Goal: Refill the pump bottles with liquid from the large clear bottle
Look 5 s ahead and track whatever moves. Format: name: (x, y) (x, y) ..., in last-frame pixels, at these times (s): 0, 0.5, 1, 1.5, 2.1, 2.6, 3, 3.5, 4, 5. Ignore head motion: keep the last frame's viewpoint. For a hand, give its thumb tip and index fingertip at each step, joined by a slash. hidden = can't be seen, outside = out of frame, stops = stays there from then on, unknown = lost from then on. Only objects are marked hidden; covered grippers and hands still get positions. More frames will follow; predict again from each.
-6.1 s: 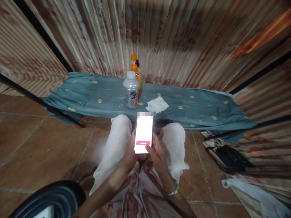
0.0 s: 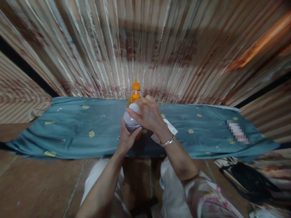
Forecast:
right hand: (126, 110)/(133, 109) (127, 111)/(130, 100) (126, 110)/(132, 98) (126, 111)/(132, 96) (126, 111)/(134, 94) (126, 111)/(135, 92) (126, 111)/(134, 93) (126, 111)/(135, 92) (126, 111)/(136, 92) (132, 110)/(137, 89)

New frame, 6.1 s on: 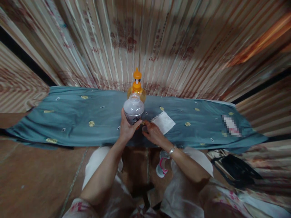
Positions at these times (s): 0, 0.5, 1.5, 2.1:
orange bottle: (137, 93) (137, 93) (150, 91) (165, 127)
orange pump head: (137, 79) (137, 79) (163, 66) (194, 90)
left hand: (141, 120)/(125, 106) (142, 121)/(124, 107) (139, 122)/(121, 106) (156, 146)/(145, 121)
right hand: (144, 131)/(143, 121) (146, 102)/(148, 94) (155, 80)/(158, 75) (174, 106)/(174, 103)

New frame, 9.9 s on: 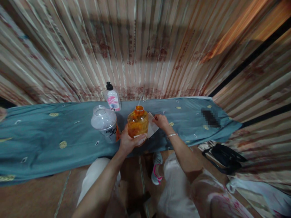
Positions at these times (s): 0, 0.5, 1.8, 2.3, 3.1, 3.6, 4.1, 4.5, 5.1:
large clear bottle: (106, 125) (106, 125) (106, 126) (107, 123) (108, 125) (109, 126) (111, 126) (118, 126) (126, 119)
orange bottle: (138, 124) (137, 125) (150, 115) (147, 116) (153, 112) (153, 111) (152, 112) stops
left hand: (145, 135)/(135, 125) (144, 134)/(134, 123) (114, 138)/(94, 129) (120, 137)/(106, 131) (121, 142)/(109, 136) (122, 144)/(110, 136) (123, 144)/(112, 136) (129, 146)/(119, 136) (128, 139)/(118, 125)
right hand: (153, 120)/(153, 120) (145, 129)/(139, 120) (147, 118)/(152, 115) (143, 123)/(149, 116) (148, 119)/(154, 111) (147, 119)/(153, 112) (148, 120)/(156, 110) (132, 136)/(141, 112) (116, 132)/(126, 119)

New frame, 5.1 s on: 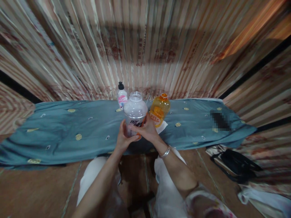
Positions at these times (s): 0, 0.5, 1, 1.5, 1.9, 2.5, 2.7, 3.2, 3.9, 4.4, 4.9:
large clear bottle: (135, 116) (136, 114) (131, 114) (132, 116) (130, 118) (132, 119) (132, 119) (130, 119) (127, 119) (125, 119) (125, 118)
left hand: (137, 135)/(127, 122) (124, 124)/(133, 120) (119, 122)/(129, 119) (117, 123)/(126, 120) (115, 124)/(123, 121) (115, 125)/(122, 122) (115, 125)/(122, 122) (112, 124)/(119, 122) (107, 123)/(114, 122) (105, 122)/(110, 121) (106, 122)/(109, 121)
right hand: (127, 127)/(136, 115) (128, 120)/(137, 110) (166, 113)/(183, 99) unknown

